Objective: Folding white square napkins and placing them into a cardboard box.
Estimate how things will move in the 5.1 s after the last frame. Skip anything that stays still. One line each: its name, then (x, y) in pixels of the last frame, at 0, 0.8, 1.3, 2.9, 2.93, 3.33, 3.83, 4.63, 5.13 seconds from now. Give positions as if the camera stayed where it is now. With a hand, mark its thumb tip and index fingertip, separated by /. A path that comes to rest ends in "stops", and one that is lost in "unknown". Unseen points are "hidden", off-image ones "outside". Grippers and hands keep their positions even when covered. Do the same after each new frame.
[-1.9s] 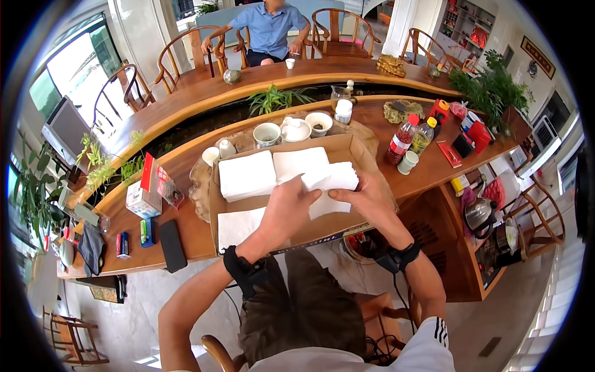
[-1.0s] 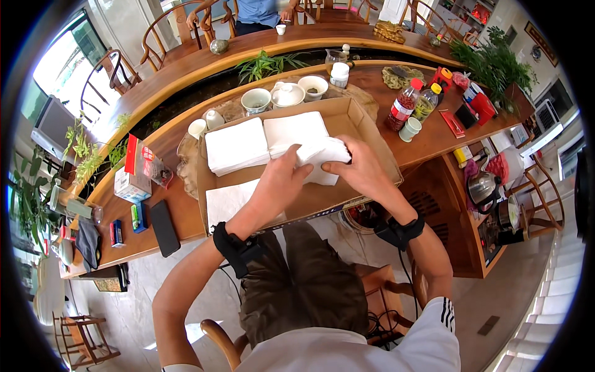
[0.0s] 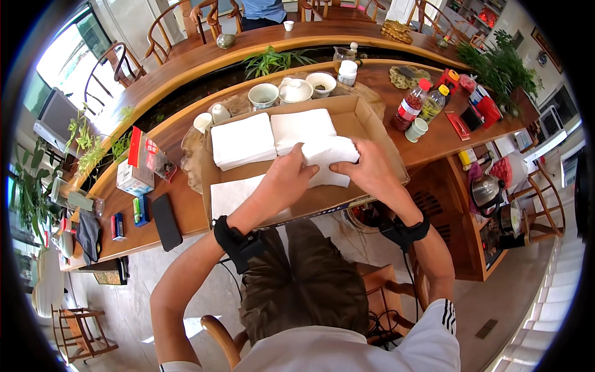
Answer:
stack of white napkins: (328, 158) (303, 146) (251, 157) (256, 198) (254, 198) (257, 200) (251, 200) stops
left hand: (316, 164)/(305, 154) (281, 147)/(281, 141) (238, 161)/(249, 143) (254, 190)/(262, 163) (255, 192)/(263, 163) (255, 200)/(265, 168) (245, 193)/(253, 161) (227, 204)/(234, 178) (228, 221)/(233, 193)
right hand: (334, 162)/(334, 148) (307, 159)/(308, 147) (294, 166)/(291, 156) (307, 184)/(307, 183) (306, 187)/(307, 185) (303, 189)/(303, 184) (287, 220)/(287, 189) (286, 223)/(285, 201) (285, 222)/(284, 199)

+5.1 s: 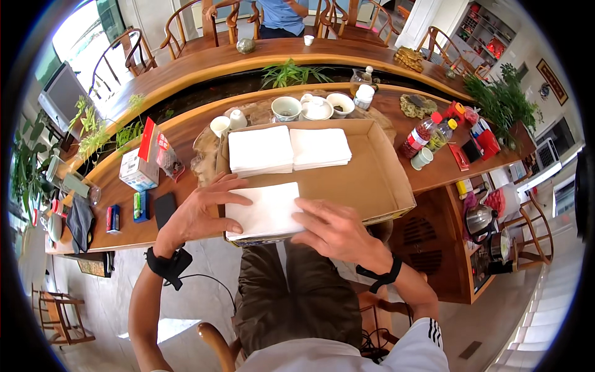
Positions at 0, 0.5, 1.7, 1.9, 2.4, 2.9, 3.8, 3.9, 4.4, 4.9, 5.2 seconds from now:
stack of white napkins: (264, 210) (263, 209) (286, 218) stops
white napkin: hidden hidden (316, 145) (316, 145) (316, 145) (312, 147) (320, 132) (318, 131) (273, 155) (273, 175) (269, 173)
left hand: (240, 230)/(249, 202) (238, 230)/(245, 199) (215, 207)/(242, 203) (254, 229)/(280, 230) (256, 260)/(301, 254) (234, 195)/(272, 185) (244, 165)/(273, 151) (261, 164)/(277, 151) (277, 157)/(285, 150) (265, 156)/(282, 148) (261, 158)/(277, 151)
right hand: (299, 236)/(301, 214) (295, 235)/(298, 213) outside/(324, 360) (366, 370)/(341, 362) (343, 145)/(343, 140) (322, 150)/(322, 138) (331, 135)/(335, 132) (329, 136)/(333, 133) (298, 170)/(299, 159) (301, 171)/(300, 149) (306, 163)/(304, 154)

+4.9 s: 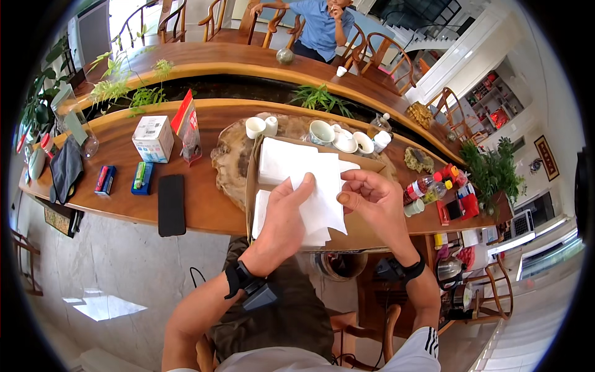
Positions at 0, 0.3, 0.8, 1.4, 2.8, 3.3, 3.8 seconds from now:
white napkin: (317, 193) (309, 189) (293, 185) (290, 183) (293, 183) (297, 189) (313, 190)
white napkin: (349, 170) (349, 170) (349, 170) (345, 177) (301, 209) (322, 211) (290, 238)
left hand: (311, 172)/(325, 170) (302, 173)/(316, 170) (273, 169)/(284, 160) (275, 169)/(288, 161) (301, 176)/(309, 167) (292, 169)/(312, 164) (312, 177)/(327, 171)
right hand: (338, 195)/(338, 175) (343, 189)/(341, 181) (341, 172)/(340, 163) (345, 169)/(346, 167) (333, 169)/(343, 145) (351, 170)/(350, 162) (336, 179)/(336, 174)

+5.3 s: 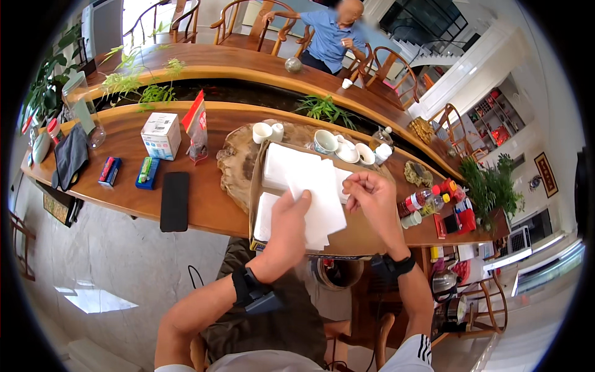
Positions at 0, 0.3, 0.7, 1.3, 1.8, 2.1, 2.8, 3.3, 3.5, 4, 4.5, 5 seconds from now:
white napkin: (312, 196) (300, 187) (297, 188) (298, 189) (301, 190) (288, 181) (307, 196) (321, 202) (323, 203) (323, 202) (317, 197) (311, 193)
white napkin: hidden (337, 185) (337, 185) (339, 185) (344, 187) (318, 188) (335, 198) (335, 204) hidden hidden hidden hidden
left hand: (313, 190)/(322, 185) (287, 175)/(294, 168) (283, 176)/(290, 168) (285, 177)/(291, 169) (292, 179)/(301, 171) (301, 182)/(305, 172) (305, 184)/(315, 179) (310, 179)/(324, 174) (315, 185)/(323, 176) (315, 189)/(322, 179) (308, 188)/(317, 179) (304, 181)/(314, 175)
right hand: (346, 182)/(346, 182) (345, 182)/(346, 174) (340, 186)/(341, 177) (344, 182)/(344, 180) (341, 186)/(339, 184) (322, 192)/(325, 184) (342, 182)/(342, 179) (342, 181)/(342, 176) (335, 183)/(335, 179) (332, 182)/(333, 181) (329, 186)/(334, 181) (337, 195)/(339, 178)

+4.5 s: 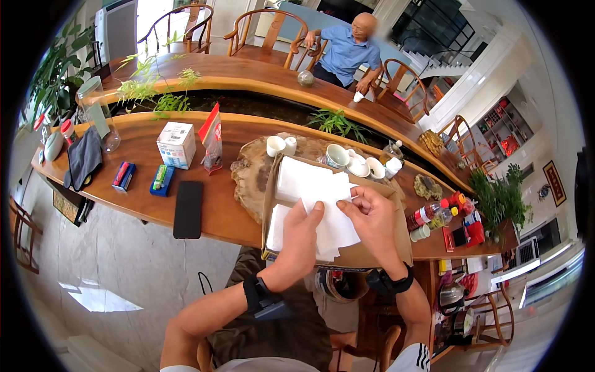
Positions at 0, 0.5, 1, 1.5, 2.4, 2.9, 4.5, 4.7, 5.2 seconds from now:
white napkin: (328, 209) (323, 205) (324, 208) (320, 209) (318, 209) (308, 205) (310, 203) (314, 206) (316, 211)
white napkin: hidden (357, 191) (357, 191) (357, 191) (357, 191) (354, 196) (354, 202) (364, 214) (370, 214)
left hand: (320, 200)/(329, 192) (316, 193)/(326, 188) (318, 190)/(326, 185) (321, 193)/(330, 187) (290, 175)/(325, 177) (286, 177)/(314, 178) (321, 201)/(323, 190) (325, 204)/(327, 192) (320, 191)/(334, 189)
right hand: (341, 199)/(345, 194) (348, 207)/(350, 191) (341, 218)/(338, 206) (340, 215)/(338, 209) (352, 200)/(354, 194) (353, 199)/(353, 197) (342, 212)/(349, 198) (349, 207)/(361, 179) (362, 201)/(362, 196)

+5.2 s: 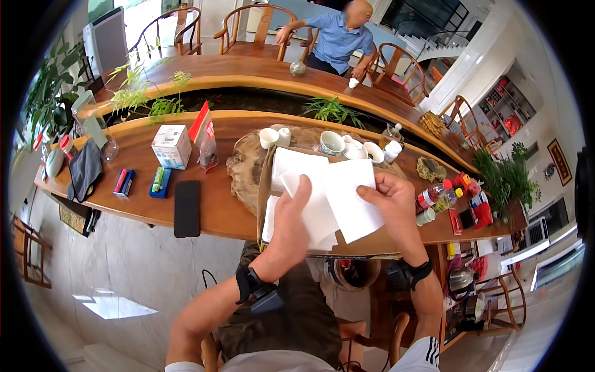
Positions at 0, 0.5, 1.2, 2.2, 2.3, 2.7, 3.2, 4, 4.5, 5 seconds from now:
white napkin: (311, 200) (326, 205) (325, 204) (299, 187) (300, 189) (302, 191) (302, 192) (305, 201) (300, 196) (310, 195)
white napkin: (354, 199) (322, 207) hidden hidden hidden hidden hidden hidden hidden hidden
white napkin: hidden hidden hidden (347, 184) (347, 184) (345, 184) (346, 184) (358, 182) (328, 195) (345, 200)
left hand: (312, 179)/(328, 177) (327, 189)/(331, 179) (323, 190)/(329, 181) (289, 174)/(296, 166) (290, 176)/(298, 167) (294, 177)/(302, 171) (294, 178)/(302, 171) (298, 180)/(308, 174) (317, 190)/(315, 178) (326, 193)/(328, 182)
right hand: (358, 187)/(358, 182) (337, 192)/(337, 187) (334, 193)/(336, 189) (357, 181)/(358, 174) (355, 182)/(355, 174) (353, 184)/(353, 181) (356, 182)/(356, 179) (365, 183)/(364, 183) (335, 200)/(338, 194) (348, 198)/(346, 168)

